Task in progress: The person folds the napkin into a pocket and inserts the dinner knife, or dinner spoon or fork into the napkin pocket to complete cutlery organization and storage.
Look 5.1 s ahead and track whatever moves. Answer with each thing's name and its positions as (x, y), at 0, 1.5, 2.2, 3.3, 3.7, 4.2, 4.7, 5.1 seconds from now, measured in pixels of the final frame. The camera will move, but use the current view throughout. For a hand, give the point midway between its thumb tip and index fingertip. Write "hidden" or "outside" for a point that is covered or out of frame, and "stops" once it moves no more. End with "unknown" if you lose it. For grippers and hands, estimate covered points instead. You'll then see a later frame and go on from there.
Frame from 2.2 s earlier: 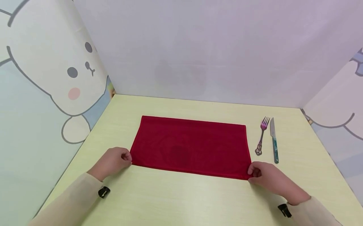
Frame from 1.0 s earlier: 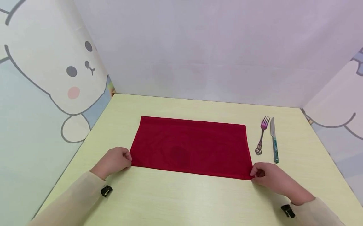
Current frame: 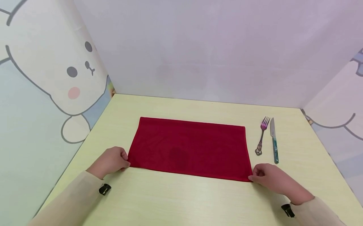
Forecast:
left hand: (124, 166) (131, 158) (156, 137) (190, 132) (188, 135) (165, 133) (152, 132) (151, 132)
right hand: (255, 181) (253, 173) (230, 152) (201, 135) (198, 138) unknown

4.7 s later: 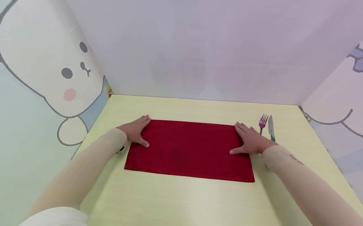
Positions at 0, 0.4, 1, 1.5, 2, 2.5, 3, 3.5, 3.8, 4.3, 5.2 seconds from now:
red cloth napkin: (190, 149) (190, 149) (190, 149) (190, 149) (190, 149) (190, 149) (190, 149) (190, 149) (190, 149) (195, 153) (183, 145)
left hand: (150, 133) (149, 133) (146, 136) (145, 136) (146, 134) (143, 122) (161, 115) (217, 118) (229, 122) (224, 126) (243, 128)

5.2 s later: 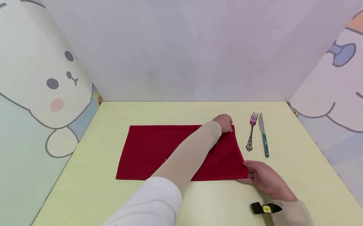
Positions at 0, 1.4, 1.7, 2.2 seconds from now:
red cloth napkin: (177, 148) (185, 151) (182, 151) (175, 150)
left hand: (235, 127) (214, 113) (205, 116) (187, 122)
right hand: (240, 164) (234, 162) (226, 161) (206, 160)

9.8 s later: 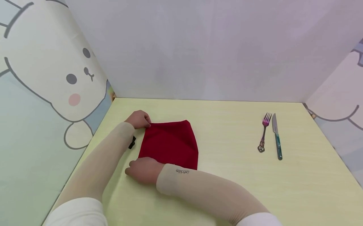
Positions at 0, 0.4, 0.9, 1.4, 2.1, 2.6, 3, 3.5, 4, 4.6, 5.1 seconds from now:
right hand: (134, 178) (138, 181) (155, 180) (157, 188) (182, 125) (184, 121) (192, 122) (197, 123) (198, 136) (195, 155) (194, 163)

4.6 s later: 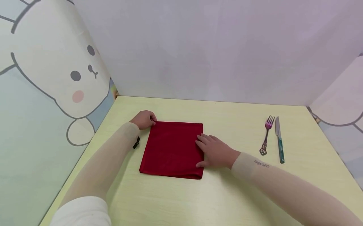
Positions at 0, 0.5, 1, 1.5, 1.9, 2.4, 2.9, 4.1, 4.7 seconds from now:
left hand: (154, 124) (154, 124) (148, 141) (141, 171) (141, 170) (138, 171) (139, 172) (139, 173) (151, 141)
right hand: (197, 155) (195, 164) unknown

